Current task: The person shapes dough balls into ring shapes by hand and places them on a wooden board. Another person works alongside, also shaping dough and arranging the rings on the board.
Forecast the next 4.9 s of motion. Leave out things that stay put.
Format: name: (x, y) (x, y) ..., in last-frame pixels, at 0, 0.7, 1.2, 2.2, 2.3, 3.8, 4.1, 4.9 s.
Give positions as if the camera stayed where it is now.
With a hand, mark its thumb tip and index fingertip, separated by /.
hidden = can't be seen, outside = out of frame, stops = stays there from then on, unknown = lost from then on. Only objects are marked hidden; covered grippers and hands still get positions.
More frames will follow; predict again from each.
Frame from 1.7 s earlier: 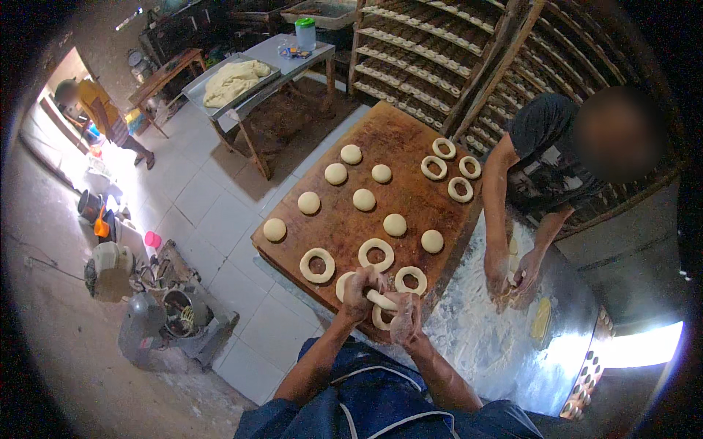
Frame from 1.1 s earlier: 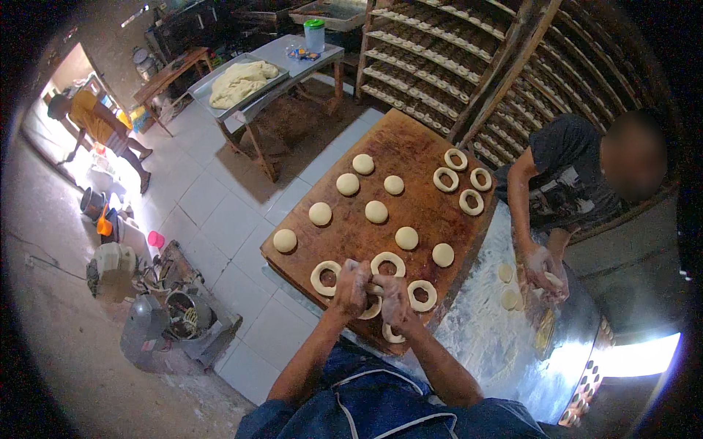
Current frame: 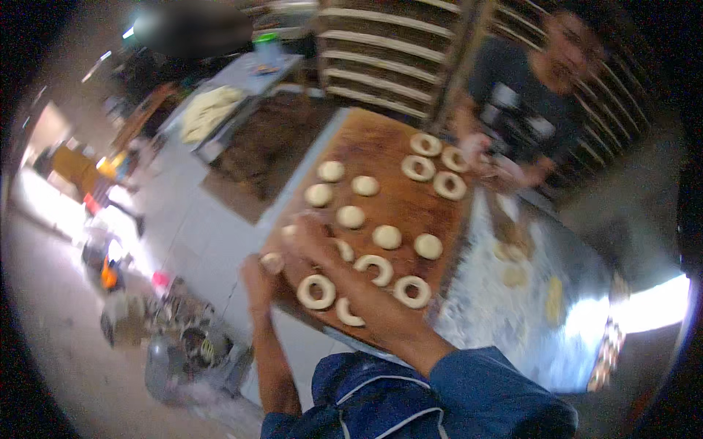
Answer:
dough piece shaped into a ring: (271, 262) (482, 320) (509, 316) (496, 336) (496, 336) (324, 312) (282, 276) (282, 268)
dough piece shaped into a ring: (291, 233) (486, 302) (482, 307) (473, 318) stops
left hand: (274, 266)/(261, 261) (476, 330)/(476, 315) (500, 317)/(499, 311) (487, 321)/(489, 324) (483, 318)/(489, 322) (320, 290)/(324, 296) (257, 271)/(270, 276) (296, 261)/(288, 252)
right hand: (287, 241)/(292, 230) (492, 300)/(498, 297) (500, 322)/(512, 309) (503, 331)/(493, 327) (504, 327)/(491, 326) (321, 312)/(334, 317) (283, 287)/(290, 272) (480, 323)/(486, 314)

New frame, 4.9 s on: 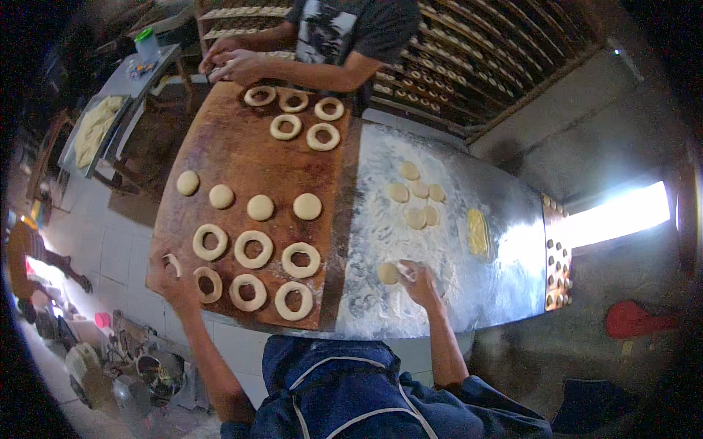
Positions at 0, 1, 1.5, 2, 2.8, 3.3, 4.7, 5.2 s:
dough piece shaped into a ring: (388, 272) (432, 288) (426, 283) (415, 286) (355, 297) (296, 290) (177, 228) (177, 228)
dough piece shaped into a ring: (260, 207) (260, 207) (260, 207) (260, 207) (260, 207) (260, 207) (266, 212) (386, 253)
dough piece shaped into a ring: (308, 206) (308, 206) (308, 206) (308, 206) (308, 206) (308, 206) (308, 230) (403, 250)
left hand: (180, 254)/(171, 247) (432, 288)/(425, 269) (431, 275)/(424, 273) (401, 267)/(404, 276) (340, 278)/(347, 277) (263, 271)/(277, 281) (269, 208)/(258, 208) (398, 262)/(393, 248)
right hand: (400, 276)/(404, 265) (446, 286)/(431, 269) (436, 269)/(424, 275) (442, 267)/(415, 281) (375, 291)/(360, 297) (301, 286)/(302, 278) (304, 233)/(314, 220) (410, 251)/(418, 250)

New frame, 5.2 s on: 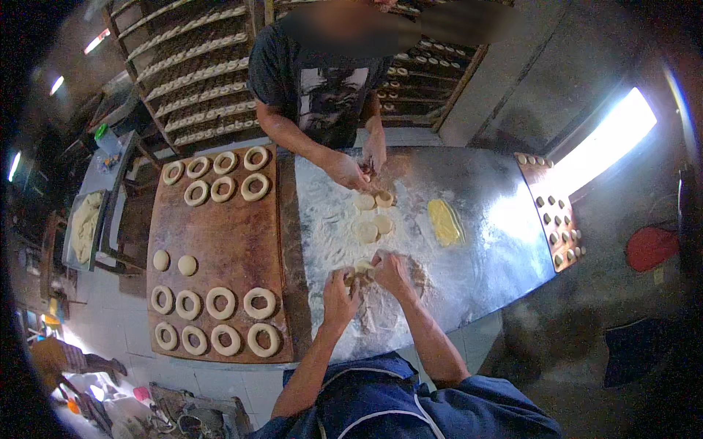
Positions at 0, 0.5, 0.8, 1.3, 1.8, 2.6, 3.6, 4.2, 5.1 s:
dough piece shaped into a ring: (342, 277) (342, 277) (342, 277) (342, 277) (342, 277) (342, 277) (346, 277) (378, 295) (399, 294)
dough piece shaped into a ring: (364, 268) (381, 272) (398, 272) (387, 279) (353, 293) (295, 299) (257, 262) stops
left hand: (357, 282)/(348, 270) (377, 275)/(375, 268) (396, 285)/(385, 263) (377, 268)/(377, 278) (331, 276)/(342, 281) (286, 282)/(287, 289) (295, 274)/(287, 264) (372, 290)/(370, 283) (389, 284)/(386, 294)
right hand: (374, 266)/(380, 262) (386, 280)/(389, 259) (403, 257)/(391, 258) (392, 264)/(382, 284) (361, 285)/(355, 294) (304, 296)/(308, 297) (349, 281)/(356, 274) (381, 306)/(381, 277) (403, 277)/(383, 292)

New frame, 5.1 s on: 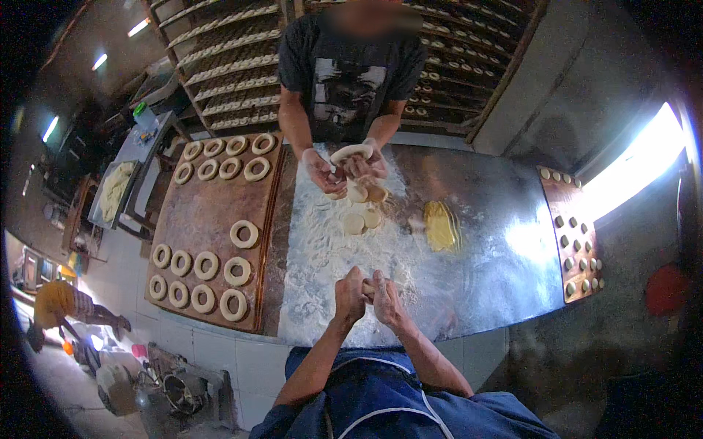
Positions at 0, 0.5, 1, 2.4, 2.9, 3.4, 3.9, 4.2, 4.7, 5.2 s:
dough piece shaped into a ring: (368, 289) (344, 294) (308, 289) (212, 232) stops
dough piece shaped into a ring: (372, 218) (372, 218) (372, 218) (382, 226) (369, 265) (371, 282) (356, 283) (335, 282) (298, 276) (234, 274)
left hand: (359, 276)/(358, 286) (334, 269)/(337, 281) (304, 275)/(302, 278) (264, 255)/(259, 246) (368, 267)/(368, 262) (361, 278)/(357, 265) (348, 267)/(345, 276) (330, 265)/(325, 274) (280, 261)/(280, 266) (216, 251)/(221, 259)
right hand: (377, 272)/(359, 285) (346, 287)/(345, 287) (305, 283)/(310, 290) (382, 227)/(389, 224) (374, 274)/(392, 253) (395, 261)/(378, 273) (360, 271)/(357, 288) (337, 269)/(333, 282) (294, 268)/(300, 281) (224, 263)/(235, 267)

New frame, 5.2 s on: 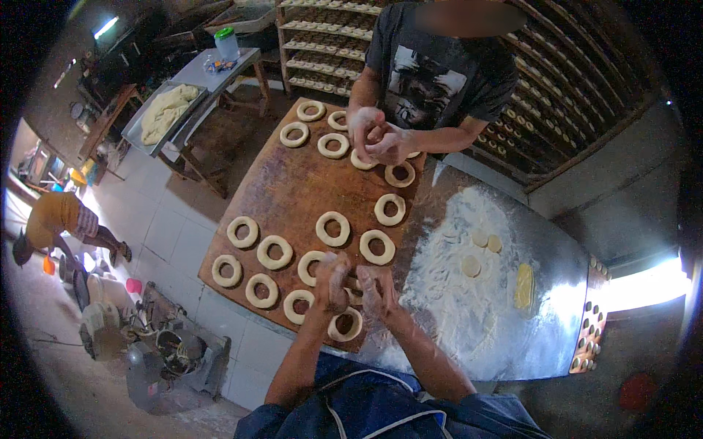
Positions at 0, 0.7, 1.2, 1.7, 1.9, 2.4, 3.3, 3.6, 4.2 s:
dough piece shaped into a ring: (354, 288) (287, 218) (293, 213) stops
dough piece shaped into a ring: (470, 266) (470, 266) (470, 283) (486, 314) (493, 333) (471, 324) (421, 320) (399, 309) (383, 304)
left hand: (338, 256)/(340, 266) (272, 211)/(269, 204) (443, 291)/(439, 282) (484, 314)/(481, 301) (489, 333)/(487, 312) (476, 313)/(467, 307) (421, 304)/(414, 307) (400, 295)/(396, 295) (361, 273)/(373, 291)
right hand: (358, 278)/(359, 282) (442, 280)/(448, 275) (471, 283)/(478, 281) (482, 324)/(501, 304) (502, 330)/(499, 313) (484, 310)/(465, 315) (432, 314)/(419, 311) (410, 312)/(405, 305) (394, 305)/(380, 305)

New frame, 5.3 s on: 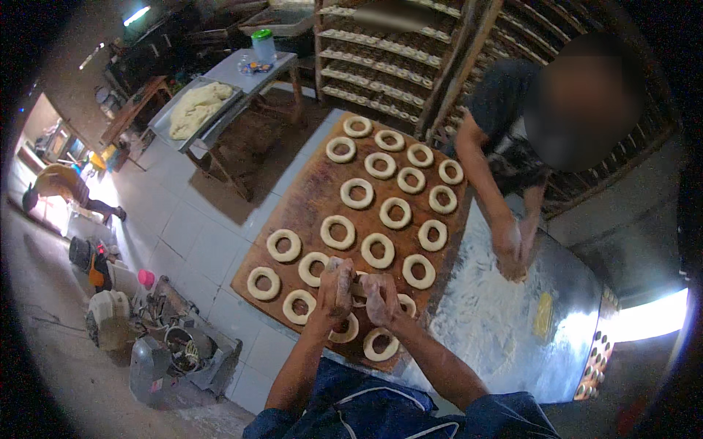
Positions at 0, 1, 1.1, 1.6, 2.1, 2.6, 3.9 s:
dough piece shaped into a ring: (359, 288) (299, 214) stops
left hand: (342, 263)/(343, 272) (297, 205)/(287, 201) (296, 203)/(287, 199) (281, 237)/(270, 232) (278, 239)/(269, 232) (269, 239)/(261, 233) (373, 314)/(368, 305)
right hand: (360, 287)/(355, 288) (401, 304)/(409, 282) (413, 314)/(419, 295) (449, 328)/(448, 320) (439, 328)/(439, 322) (447, 336)/(447, 329) (476, 343)/(499, 332)

